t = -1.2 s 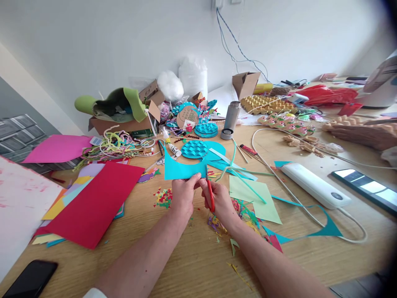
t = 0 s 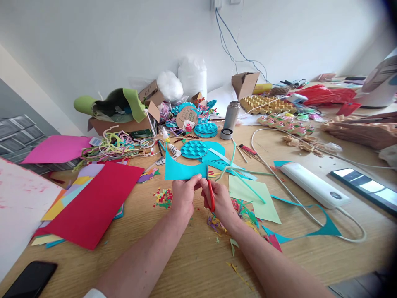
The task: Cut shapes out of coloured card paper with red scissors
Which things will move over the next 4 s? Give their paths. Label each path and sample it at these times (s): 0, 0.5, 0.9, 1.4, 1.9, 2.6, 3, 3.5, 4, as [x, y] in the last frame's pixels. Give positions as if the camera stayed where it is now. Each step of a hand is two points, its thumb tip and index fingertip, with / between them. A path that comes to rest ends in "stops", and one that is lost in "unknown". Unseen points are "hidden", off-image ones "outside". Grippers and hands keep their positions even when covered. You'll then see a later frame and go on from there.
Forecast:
red scissors: [210, 192] [210, 191] [211, 190] [211, 190] [211, 190] [212, 189] [212, 189] [212, 189] [216, 184]
right hand: [200, 179]/[203, 195] [200, 178]/[203, 195] [200, 178]/[203, 194] [200, 178]/[203, 195] [199, 178]/[202, 195] [202, 175]/[203, 193] [201, 176]/[203, 194] [201, 176]/[203, 195] [215, 167]/[209, 187]

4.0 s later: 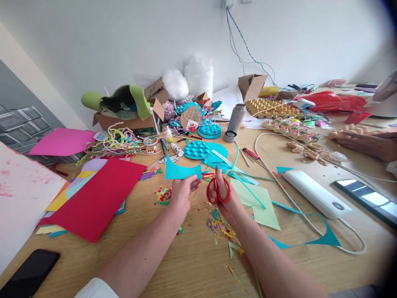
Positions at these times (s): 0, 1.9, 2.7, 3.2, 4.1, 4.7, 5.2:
red scissors: [218, 186] hidden [174, 185] [135, 176] [129, 183] [123, 174] [118, 199]
curved teal card piece: [181, 171] [130, 191] [123, 198] [84, 190] [67, 196] stops
red card sheet: [98, 196] [98, 196] [98, 196] [98, 196] [100, 197] [94, 191] [98, 174]
left hand: [199, 176]/[196, 177] [156, 193]/[156, 193] [156, 195]/[161, 192] [96, 209]/[105, 200] [90, 239]/[98, 224] [88, 222]/[92, 208] [77, 200]/[86, 201]

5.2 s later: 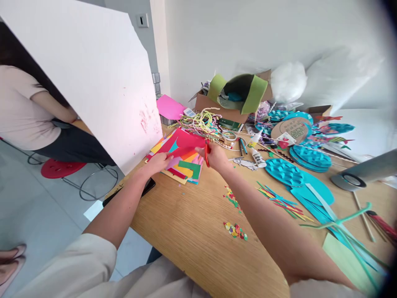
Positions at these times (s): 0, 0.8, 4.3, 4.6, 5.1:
red scissors: [197, 173] [186, 217] [189, 213] stops
red card sheet: [185, 143] [180, 143] [178, 142] [190, 148] [179, 161]
light pink card piece: hidden hidden [231, 132] [239, 141] [249, 170]
left hand: [173, 156]/[174, 159] [169, 147]/[165, 152] [169, 145]/[165, 148] [187, 161]/[182, 148] [248, 157]/[251, 152]

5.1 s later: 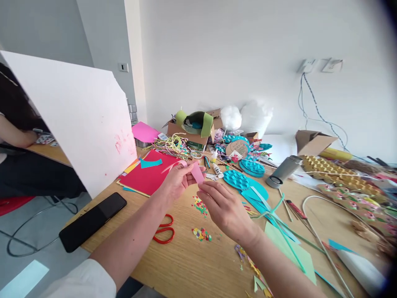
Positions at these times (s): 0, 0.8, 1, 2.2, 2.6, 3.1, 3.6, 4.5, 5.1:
red scissors: [163, 231] [163, 231] [163, 231] [163, 231] [153, 228] [150, 229] [157, 230] [155, 217] [153, 214]
light pink card piece: [197, 173] [220, 181] [224, 184] [200, 186] [187, 189] [160, 180] [174, 181] [176, 193] [175, 187]
left hand: [196, 164]/[199, 162] [225, 180]/[225, 175] [221, 179]/[226, 176] [204, 180]/[199, 161] [189, 185]/[196, 169] [164, 175]/[172, 177] [152, 178]/[166, 173] [148, 193]/[171, 177] [147, 191]/[168, 173]
right hand: [204, 201]/[196, 198] [225, 194]/[222, 194] [240, 193]/[231, 190] [210, 197]/[198, 206] [160, 234]/[157, 234] [161, 227]/[159, 227] [167, 240]/[166, 234] [151, 206]/[148, 226] [146, 205]/[149, 221]

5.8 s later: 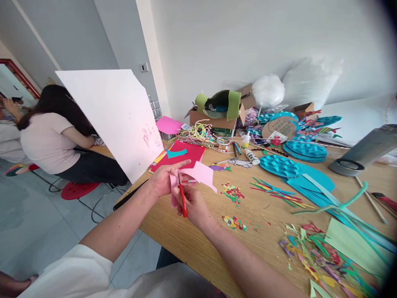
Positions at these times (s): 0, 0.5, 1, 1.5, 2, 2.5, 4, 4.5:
red scissors: [182, 198] [182, 197] [182, 197] [187, 204] [276, 184] [297, 199] [257, 185] [354, 208]
light pink card piece: [202, 174] [202, 175] [202, 176] [216, 190] [221, 191] [222, 192] [234, 178] [306, 193]
light pink card strip: hidden hidden hidden [174, 198] hidden hidden [195, 194] [195, 194]
left hand: [175, 176]/[194, 163] [177, 179]/[193, 164] [176, 182]/[193, 165] [183, 185]/[183, 174] [213, 198]/[211, 196] [212, 197]/[209, 196] [224, 180]/[220, 182] [296, 191]/[286, 194]

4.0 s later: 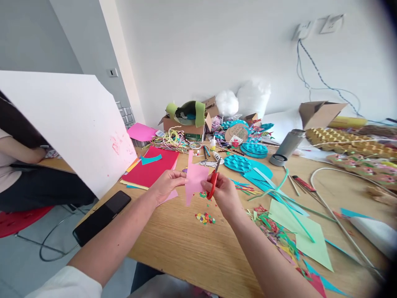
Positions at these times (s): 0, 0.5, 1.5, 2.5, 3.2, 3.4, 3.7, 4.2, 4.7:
red scissors: [214, 180] [264, 187] [278, 191] [283, 192] [282, 196] [274, 198] [265, 201] stops
light pink card piece: [196, 176] [245, 181] [265, 180] [261, 173] [259, 170] [255, 167] stops
left hand: [192, 180]/[189, 183] [243, 181]/[238, 185] [265, 170]/[259, 169] [262, 172]/[256, 170] [261, 168]/[256, 168] [259, 165]/[253, 166] [257, 165]/[253, 165] [258, 166]/[252, 167] [259, 167]/[253, 168]
right hand: [197, 181]/[207, 180] [248, 184]/[254, 185] [263, 186]/[269, 191] [276, 181]/[269, 189] [278, 182]/[265, 192] [269, 184]/[258, 196] [261, 187]/[250, 198] [257, 188]/[248, 199] [257, 188]/[248, 200]

